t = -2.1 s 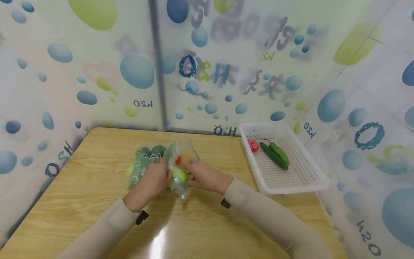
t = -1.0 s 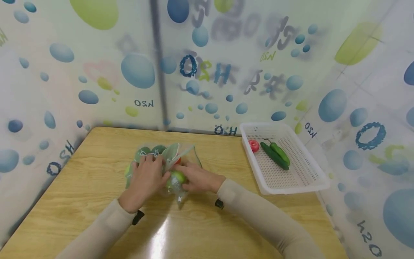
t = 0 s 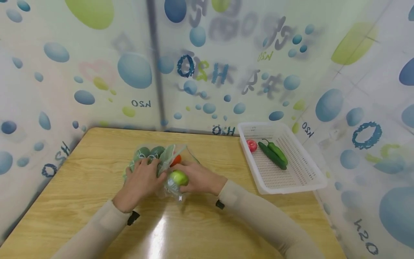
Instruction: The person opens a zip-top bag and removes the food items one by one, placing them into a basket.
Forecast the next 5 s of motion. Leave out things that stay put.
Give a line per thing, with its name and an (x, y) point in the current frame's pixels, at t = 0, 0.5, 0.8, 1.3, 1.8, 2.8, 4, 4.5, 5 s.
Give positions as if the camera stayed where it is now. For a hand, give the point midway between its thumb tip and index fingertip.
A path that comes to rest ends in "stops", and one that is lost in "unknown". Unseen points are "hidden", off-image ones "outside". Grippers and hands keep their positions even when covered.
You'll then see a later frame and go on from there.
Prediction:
green pear: (179, 178) (186, 170) (192, 169) (206, 168) (235, 149) (262, 151) stops
right hand: (171, 179) (180, 172) (185, 172) (201, 170) (229, 152) (257, 152) (254, 146) (230, 144) (193, 161)

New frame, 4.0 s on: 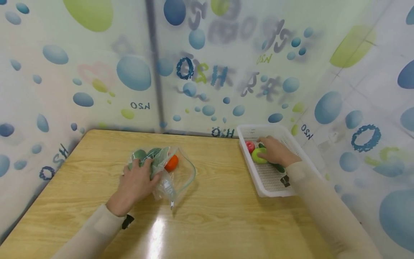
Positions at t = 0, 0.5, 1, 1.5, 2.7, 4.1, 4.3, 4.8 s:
orange-red tomato: (171, 163) (171, 163) (171, 163) (171, 163) (169, 167) (175, 170) (175, 172) (181, 172)
right hand: (253, 148) (229, 146) (192, 163) (175, 166) (162, 166) (168, 171) (168, 172) (173, 172)

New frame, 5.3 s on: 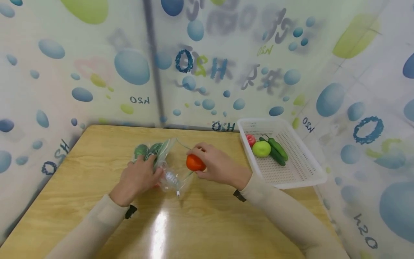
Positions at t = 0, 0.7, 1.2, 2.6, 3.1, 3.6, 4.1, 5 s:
orange-red tomato: (195, 163) (235, 151) (264, 151) (287, 170) stops
left hand: (154, 162) (153, 162) (153, 162) (152, 162) (152, 162) (153, 164) (162, 169) (164, 164)
right hand: (188, 165) (227, 152) (257, 153) (282, 171) (278, 163) (250, 153) (203, 163) (172, 168)

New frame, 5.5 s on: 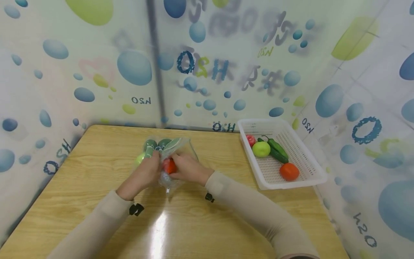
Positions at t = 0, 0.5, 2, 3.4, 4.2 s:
orange-red tomato: (169, 165) (173, 167) (196, 161) (270, 152) (273, 162)
left hand: (157, 160) (157, 160) (155, 163) (148, 161) (146, 161)
right hand: (164, 164) (165, 165) (189, 164) (265, 155) (270, 163)

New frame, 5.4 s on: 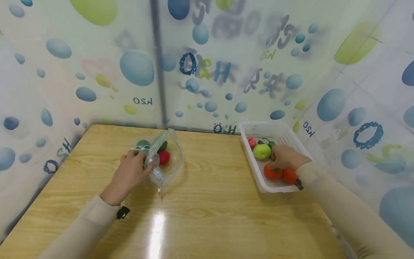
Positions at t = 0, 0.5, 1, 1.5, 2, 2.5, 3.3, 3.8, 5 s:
green pear: hidden hidden hidden (159, 160) (162, 162) (162, 166) (166, 166) (168, 162) (177, 164)
left hand: (146, 161) (143, 162) (143, 161) (145, 159) (146, 160) (148, 163) (153, 158) (151, 157) (152, 154)
right hand: (268, 166) (256, 152) (209, 152) (162, 158) (157, 164) (155, 165) (158, 163) (164, 166) (172, 163)

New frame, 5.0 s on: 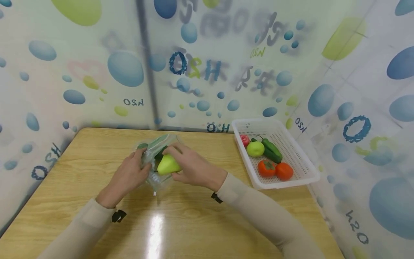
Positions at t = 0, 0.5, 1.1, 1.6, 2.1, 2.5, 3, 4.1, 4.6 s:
clear zip-top bag: (155, 160) (158, 160) (161, 160) stops
green pear: (169, 165) (186, 155) (233, 139) (255, 141) (254, 157) (254, 158) hidden (254, 158) (254, 158)
small red fruit: (163, 158) (163, 158) (163, 158) (163, 158) (163, 158) (163, 158) (163, 158) (171, 160) (169, 162)
left hand: (144, 155) (147, 154) (151, 154) stops
right hand: (164, 164) (179, 156) (225, 138) (250, 140) (249, 154) (245, 150) (219, 150) (164, 156) (161, 161)

